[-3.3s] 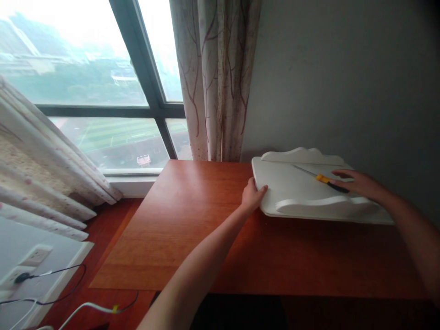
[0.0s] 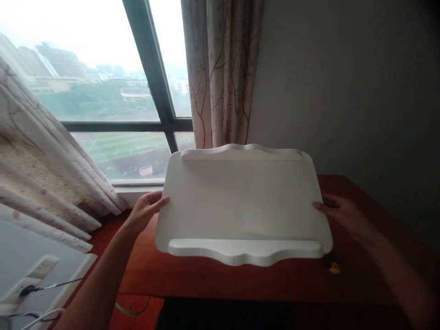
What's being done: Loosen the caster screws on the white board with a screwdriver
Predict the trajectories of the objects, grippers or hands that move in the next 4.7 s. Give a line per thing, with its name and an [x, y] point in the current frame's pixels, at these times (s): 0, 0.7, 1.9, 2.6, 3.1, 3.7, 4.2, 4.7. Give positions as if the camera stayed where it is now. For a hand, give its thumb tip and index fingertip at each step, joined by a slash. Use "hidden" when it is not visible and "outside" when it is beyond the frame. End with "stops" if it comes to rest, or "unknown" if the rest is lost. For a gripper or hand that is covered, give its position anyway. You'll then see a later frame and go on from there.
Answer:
white board with casters: [242, 204] [248, 210] [243, 206] stops
yellow and black screwdriver: [331, 262] [331, 262] [331, 262] [338, 251] [343, 243] [352, 227] [346, 227] [344, 225]
left hand: [171, 199]/[174, 196] [178, 198]/[183, 189] [168, 203]/[167, 191] [205, 265]/[209, 258] [240, 269]/[249, 260] [251, 278]/[261, 253] [253, 280]/[260, 264] [259, 267]/[261, 257]
right hand: [312, 204]/[309, 199] [315, 203]/[305, 190] [314, 212]/[310, 194] [331, 249]/[331, 241] unknown

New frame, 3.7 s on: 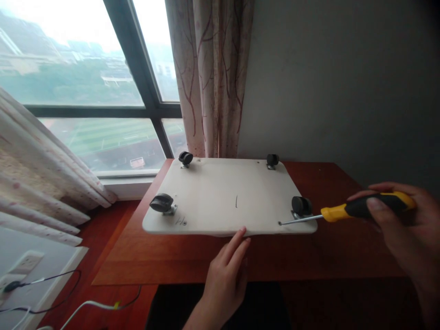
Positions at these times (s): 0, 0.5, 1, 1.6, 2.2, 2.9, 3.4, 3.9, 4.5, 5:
yellow and black screwdriver: [342, 212] [337, 212] [334, 210] [303, 200] [300, 191] [302, 195] [302, 201] [304, 202] [306, 201] [315, 199]
left hand: [240, 264]/[251, 241] [242, 266]/[250, 251] [249, 254]/[251, 244] [236, 227]/[248, 235] [263, 237]/[267, 239] [268, 212]/[276, 215] [270, 212]/[276, 215] [270, 213]/[277, 215] [270, 211]/[276, 214] [270, 208]/[275, 214]
right hand: [364, 200]/[371, 191] [359, 199]/[365, 190] [357, 199]/[363, 188] [299, 182]/[296, 169] [298, 172]/[292, 165] [311, 186]/[291, 161] [316, 192]/[296, 170] [318, 194]/[298, 170] [323, 195]/[306, 177] [326, 190]/[315, 172]

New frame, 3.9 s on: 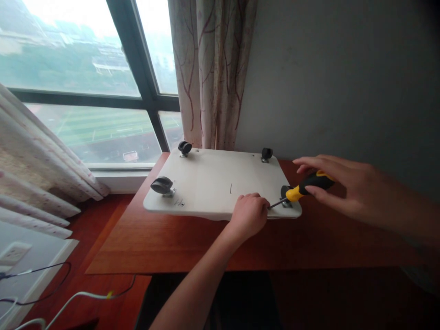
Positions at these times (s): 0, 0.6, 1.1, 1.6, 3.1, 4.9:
yellow and black screwdriver: [296, 192] [298, 192] [305, 192] [302, 190] [302, 190] hidden
left hand: [263, 207]/[270, 209] [264, 206]/[268, 209] [263, 203]/[268, 208] [262, 203]/[267, 208] [263, 205]/[267, 208] [224, 243]/[229, 245]
right hand: [309, 188]/[292, 166] [313, 189]/[299, 172] [316, 186]/[307, 168] [314, 183]/[311, 167] [318, 187]/[309, 172] unknown

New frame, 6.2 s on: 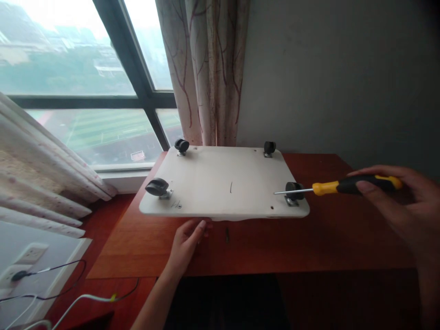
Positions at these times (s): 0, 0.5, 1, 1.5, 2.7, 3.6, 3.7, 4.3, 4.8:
yellow and black screwdriver: [331, 188] [284, 131] [275, 130] [262, 129] hidden [268, 126] stops
left hand: [205, 222]/[210, 225] [187, 210]/[197, 225] [190, 213]/[202, 230] stops
right hand: [355, 184]/[358, 173] [293, 122]/[296, 119] [279, 118]/[283, 115] [258, 117]/[262, 116] unknown

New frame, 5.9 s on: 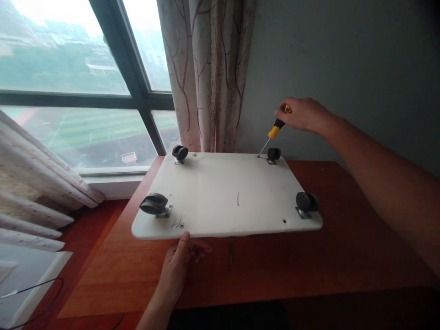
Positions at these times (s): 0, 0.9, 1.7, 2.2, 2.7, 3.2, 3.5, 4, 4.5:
yellow and black screwdriver: [275, 130] [274, 130] [274, 129] [277, 132] [280, 132] [289, 133] [292, 136] [300, 154] [301, 191]
dark metal screw: [258, 156] [258, 156] [258, 156] [258, 154] [259, 153] [262, 152] [264, 150] [257, 206] [227, 251]
left hand: [188, 231]/[205, 250] [188, 231]/[205, 250] [255, 175]/[254, 174] [259, 157]/[256, 152] [260, 159]/[258, 153] [262, 158]/[260, 151] [261, 143]/[257, 147] [254, 222]/[258, 225] [221, 260]/[228, 264]
right hand: [275, 116]/[279, 114] [274, 117]/[276, 112] [276, 120]/[274, 108] [279, 120]/[278, 112] [281, 121]/[278, 114] [291, 120]/[291, 118] [295, 122]/[294, 119] [311, 141]/[307, 135] [321, 179]/[316, 167]

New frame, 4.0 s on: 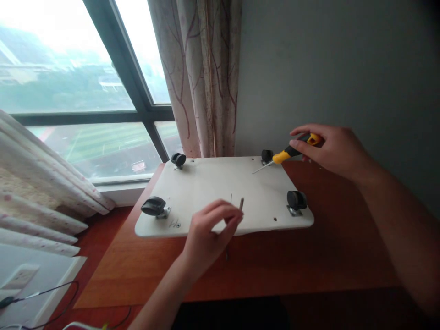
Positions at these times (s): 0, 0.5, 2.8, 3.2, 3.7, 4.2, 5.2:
yellow and black screwdriver: [283, 156] [281, 189] [137, 217] [135, 217] [139, 218] [141, 219] [160, 199]
dark metal screw: [241, 204] [222, 250] stops
left hand: [238, 219]/[242, 222] [216, 258]/[223, 262] [152, 219]/[147, 206] [153, 219]/[147, 205] [154, 220]/[150, 213] [156, 221]/[151, 211] [123, 176]/[164, 175]
right hand: [291, 143]/[290, 137] [297, 178]/[293, 167] [260, 246]/[263, 224] stops

